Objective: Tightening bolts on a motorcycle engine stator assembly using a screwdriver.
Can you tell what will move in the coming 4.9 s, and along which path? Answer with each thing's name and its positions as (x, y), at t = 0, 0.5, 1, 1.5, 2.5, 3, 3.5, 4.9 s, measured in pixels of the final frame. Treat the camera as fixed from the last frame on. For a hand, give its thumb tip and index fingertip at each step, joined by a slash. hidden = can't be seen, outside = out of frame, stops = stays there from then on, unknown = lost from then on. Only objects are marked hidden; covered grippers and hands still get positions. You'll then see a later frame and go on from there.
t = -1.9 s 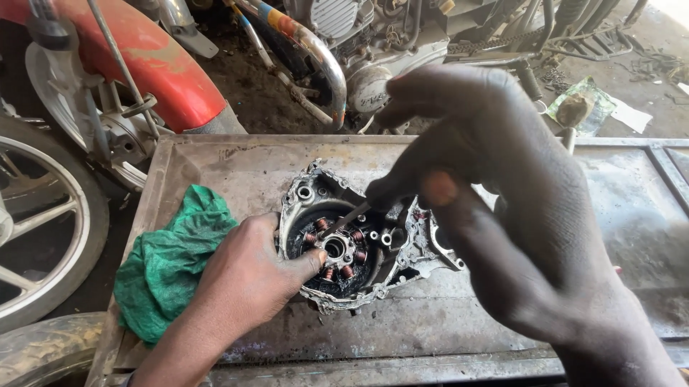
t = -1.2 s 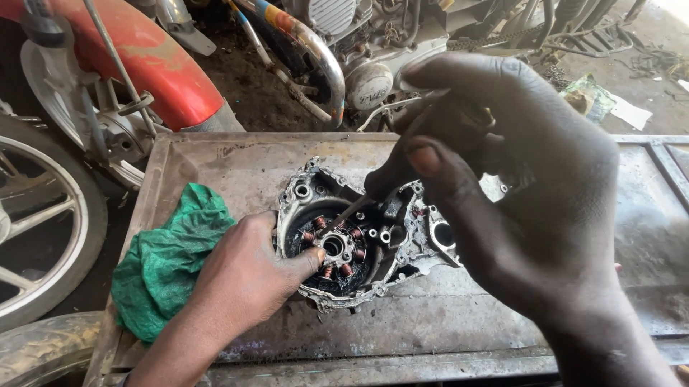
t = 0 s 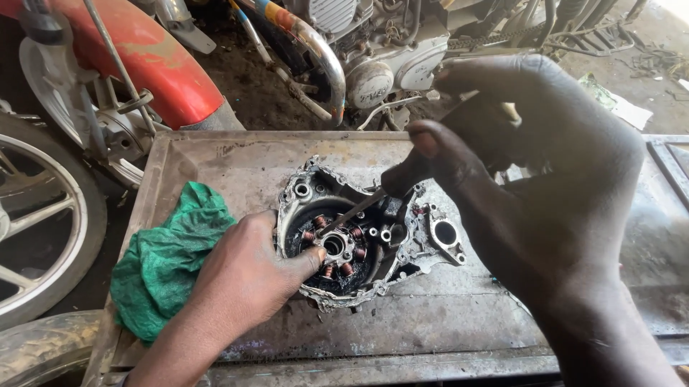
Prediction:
black-handled screwdriver: (405, 175) (400, 179) (401, 173) (394, 178) (406, 175) (393, 173) (396, 175) (388, 198)
left hand: (322, 251)/(289, 260) (321, 252)/(294, 254) (321, 251)/(293, 256) (322, 252)/(291, 259) (322, 254)/(288, 259) (321, 252)/(291, 260) (322, 252)/(287, 260) (293, 246)/(277, 261)
right hand: (410, 121)/(451, 76) (415, 132)/(444, 92) (428, 116)/(444, 76) (430, 147)/(424, 84) (483, 150)/(447, 25) (449, 145)/(415, 51) (404, 127)/(440, 84) (404, 144)/(392, 119)

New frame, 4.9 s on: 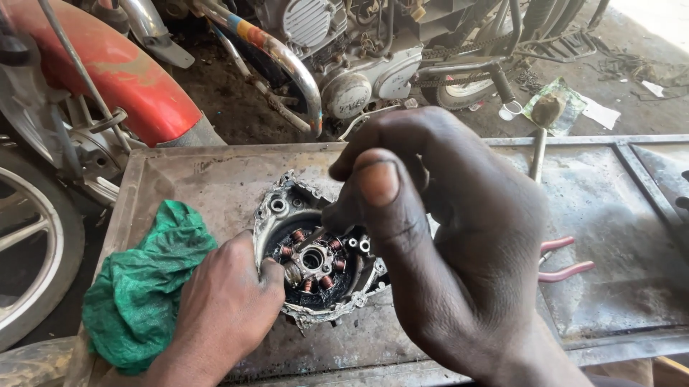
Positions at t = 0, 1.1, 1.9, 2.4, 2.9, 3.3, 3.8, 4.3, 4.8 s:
black-handled screwdriver: (341, 215) (371, 188) (357, 188) (370, 184) (403, 167) (414, 161) (414, 173) (413, 166) (416, 162)
left hand: (271, 260)/(256, 275) (266, 264)/(256, 276) (295, 257)/(264, 277) (295, 260)/(263, 275) (293, 260)/(267, 266) stops
right hand: (352, 163)/(344, 138) (394, 118)/(413, 120) (370, 162)/(379, 121) (389, 111)/(397, 104) (387, 160)/(406, 120) (394, 164)/(394, 161) (386, 182)/(391, 183) (388, 163)/(397, 162) (390, 157)/(398, 161)

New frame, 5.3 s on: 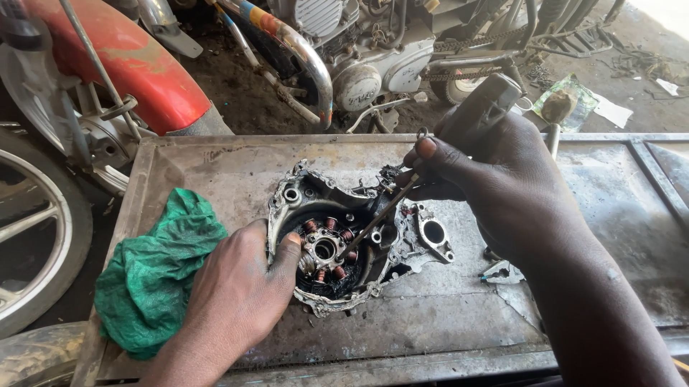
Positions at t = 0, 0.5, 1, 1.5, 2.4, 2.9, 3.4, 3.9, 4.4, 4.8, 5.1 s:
black-handled screwdriver: (437, 153) (425, 161) (398, 181) (392, 178) (397, 185) (395, 186) (403, 161) (412, 160) (419, 152) (406, 148) (346, 188)
small silver bolt: hidden hidden hidden hidden hidden hidden hidden hidden (263, 232) (313, 222) (315, 216)
left hand: (296, 235)/(275, 259) (294, 240)/(275, 259) (293, 246)/(276, 261) (276, 253)/(265, 273) (277, 256)/(265, 269) (275, 253)/(265, 271) (257, 196)/(261, 225) (244, 228)/(262, 193) (281, 235)/(295, 194) (311, 232)/(323, 165) (307, 220)/(343, 159)
right hand: (413, 142)/(412, 154) (420, 145)/(425, 92) (390, 178)/(394, 106) (355, 150)/(402, 86) (393, 136)/(411, 109) (389, 142)/(420, 90) (370, 168)/(381, 185) (387, 160)/(394, 177) (377, 176)/(380, 194) (380, 168)/(382, 182) (325, 226)/(345, 234)

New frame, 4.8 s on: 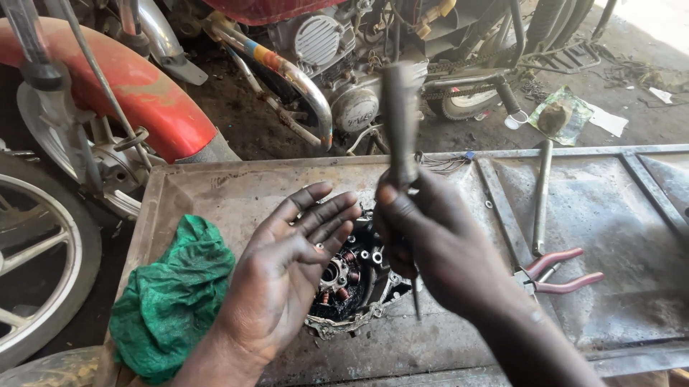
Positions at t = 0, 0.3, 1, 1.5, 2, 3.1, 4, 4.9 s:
black-handled screwdriver: (404, 177) (350, 214) (363, 206) (434, 173) (422, 174) (426, 176) (434, 181) (442, 185)
stator wiring harness with blue connector: (426, 169) (426, 169) (426, 169) (426, 169) (393, 189) (405, 182) (420, 195) (433, 196)
small silver bolt: (320, 246) (322, 241) (326, 229) (329, 221) (321, 225) hidden hidden hidden
left hand: (318, 256)/(328, 192) (314, 247)/(346, 186) (340, 231)/(344, 214) (327, 230)/(338, 201) (326, 231)/(336, 219) (347, 255)/(370, 250) (381, 189)/(400, 194) (374, 191)/(385, 185)
right hand: (381, 197)/(383, 210) (331, 250)/(350, 257) (337, 224)/(340, 232) (408, 186)/(404, 194) (392, 186)/(399, 178) (395, 187)/(402, 170) (409, 205)/(415, 181) (420, 206)/(417, 174)

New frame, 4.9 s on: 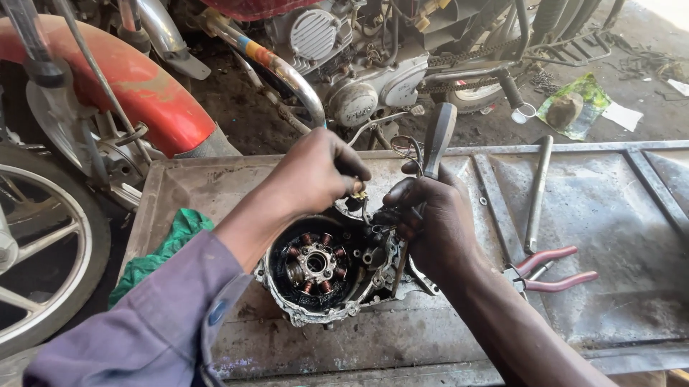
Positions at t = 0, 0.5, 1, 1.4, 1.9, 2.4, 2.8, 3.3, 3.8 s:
black-handled screwdriver: (428, 181) (414, 180) (420, 179) (430, 187) (420, 188) (438, 195) (445, 178) (434, 180) (413, 191)
left hand: (361, 186)/(372, 181) (359, 168)/(375, 174) (349, 191)/(368, 195) (339, 225)/(356, 222) (333, 234)/(350, 242) (337, 247)/(359, 243) (345, 257)/(359, 248) (349, 262)/(359, 251) (345, 254)/(357, 248)
right hand: (405, 202)/(405, 170) (409, 210)/(395, 177) (409, 207)/(400, 177) (409, 198)/(411, 180) (399, 199)/(410, 185) (422, 202)/(427, 188) (409, 194)/(420, 174) (397, 204)/(405, 188) (391, 206)/(388, 205)

